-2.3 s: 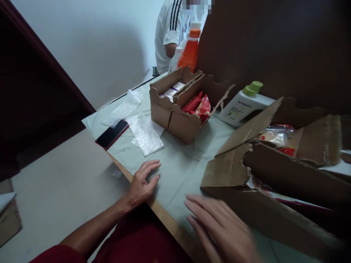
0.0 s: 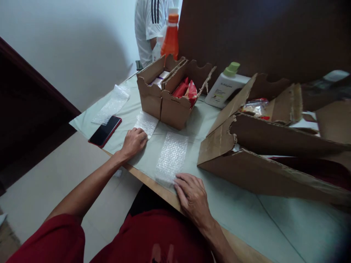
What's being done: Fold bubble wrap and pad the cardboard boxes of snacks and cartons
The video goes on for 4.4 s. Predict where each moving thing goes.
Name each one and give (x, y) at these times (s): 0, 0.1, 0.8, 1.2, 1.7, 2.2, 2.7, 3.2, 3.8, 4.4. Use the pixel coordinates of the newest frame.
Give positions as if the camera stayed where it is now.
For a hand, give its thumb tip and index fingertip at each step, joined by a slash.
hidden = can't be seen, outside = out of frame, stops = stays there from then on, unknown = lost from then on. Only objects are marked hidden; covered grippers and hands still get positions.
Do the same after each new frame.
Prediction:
bubble wrap sheet: (172, 159) (172, 159) (172, 159) (167, 148) (138, 135) (132, 141) stops
bubble wrap sheet: (146, 125) (143, 127) (154, 231) (217, 202) (217, 198) (229, 203) (188, 173) (184, 165) (182, 169) (182, 174)
left hand: (146, 139)/(147, 141) (141, 133)/(141, 136) (140, 186)/(134, 195) (171, 159)/(170, 152) (145, 150)/(148, 142) (188, 176)/(187, 179) (179, 150)/(183, 143) (172, 183)/(180, 177) (170, 186)/(179, 178) (172, 180)/(177, 173)
right hand: (178, 183)/(174, 182) (173, 179)/(169, 178) (181, 215)/(176, 205) (247, 200)/(244, 193) (251, 214)/(241, 206) (255, 216)/(248, 212) (195, 206)/(185, 199) (204, 201)/(197, 191) (189, 188)/(180, 184) (187, 187)/(180, 181)

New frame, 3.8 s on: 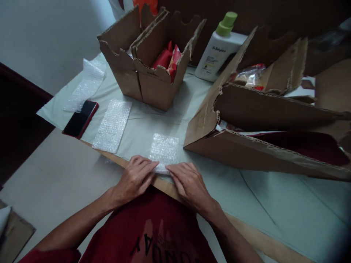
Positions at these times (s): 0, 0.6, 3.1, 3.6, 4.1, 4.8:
bubble wrap sheet: (164, 153) (165, 158) (176, 147) stops
cardboard box with maroon and white pouch: (269, 133) (269, 133) (269, 133) (232, 158) (206, 145) (164, 139)
left hand: (153, 171)/(161, 162) (155, 165)/(160, 157) (196, 155)/(191, 122) (187, 180)/(178, 151) (171, 176)/(157, 149) (155, 195)/(136, 169)
right hand: (173, 171)/(164, 167) (170, 170)/(164, 165) outside (248, 190)/(242, 181) (230, 172)/(233, 157) (240, 102)/(244, 79)

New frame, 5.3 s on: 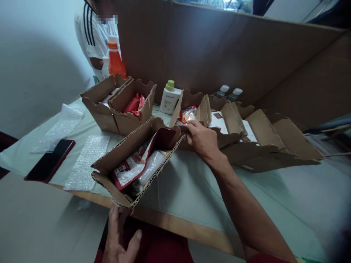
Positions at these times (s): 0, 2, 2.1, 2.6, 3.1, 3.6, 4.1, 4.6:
cardboard box with maroon and white pouch: (140, 163) (149, 152) (146, 151) (155, 133) (161, 120) (164, 115) (164, 111) (164, 111)
left hand: (134, 223)/(117, 201) (126, 179)/(127, 161) (126, 178)/(126, 169) (140, 159)/(138, 145) (146, 142)/(143, 138) (153, 137)/(145, 127) (162, 149)/(160, 135) (106, 177)/(103, 168)

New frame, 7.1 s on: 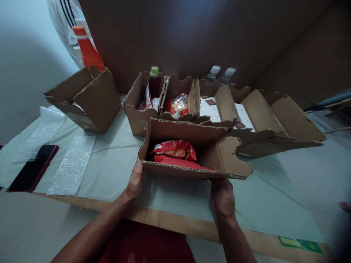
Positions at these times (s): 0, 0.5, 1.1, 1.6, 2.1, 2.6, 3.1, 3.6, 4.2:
bubble wrap sheet: (73, 164) (73, 164) (76, 154) (116, 189) (151, 184) (160, 183) (153, 182) (149, 182) (129, 180)
cardboard box with red snack bags: (191, 151) (191, 144) (188, 145) (188, 145) (188, 145) (180, 140) (185, 137) stops
left hand: (139, 160)/(145, 147) (142, 144)/(151, 137) (75, 170)/(79, 166) (95, 204)/(104, 201) (130, 187)/(136, 170) (144, 163)/(143, 161) (134, 181)/(141, 173) (119, 180)/(116, 172) (112, 155)/(117, 147)
right hand: (213, 174)/(205, 172) (220, 169)/(210, 160) (173, 189)/(171, 184) (135, 192)/(129, 191) (200, 194)/(202, 182) (192, 166)/(191, 166) (174, 192)/(166, 186) (176, 184)/(172, 177) (140, 209)/(138, 187)

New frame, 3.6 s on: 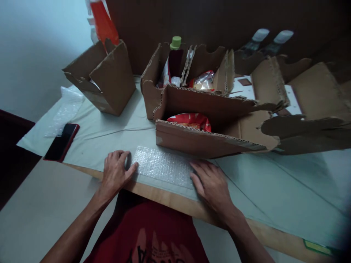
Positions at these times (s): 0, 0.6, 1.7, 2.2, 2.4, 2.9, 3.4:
bubble wrap sheet: (163, 167) (144, 162) (142, 150) (140, 157) (140, 155) (142, 159) (137, 167)
left hand: (134, 161)/(132, 153) (129, 138)/(133, 130) (133, 160)/(136, 153) (131, 168)/(135, 160) (132, 166)/(133, 158) (136, 155)/(137, 148) (136, 174)/(140, 166)
right hand: (192, 172)/(188, 164) (155, 190)/(152, 170) (149, 174)/(143, 169) (150, 171)/(145, 165) (147, 173)/(142, 168) (147, 170)/(143, 162) (144, 172)/(141, 169)

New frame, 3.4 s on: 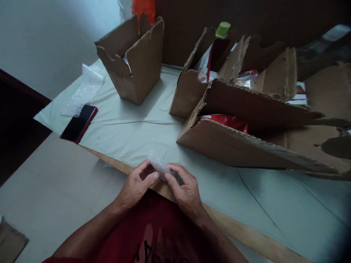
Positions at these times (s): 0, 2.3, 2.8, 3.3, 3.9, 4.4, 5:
bubble wrap sheet: (160, 165) hidden hidden (239, 168) stops
cardboard box with red snack bags: (258, 129) (245, 138) (247, 138) (241, 135) (193, 142) (199, 155) (157, 149)
left hand: (159, 172)/(161, 163) (208, 135)/(229, 131) (209, 136)/(230, 132) (185, 147)/(181, 118) (172, 163)/(160, 143) (165, 169)/(155, 148) (134, 193)/(125, 177)

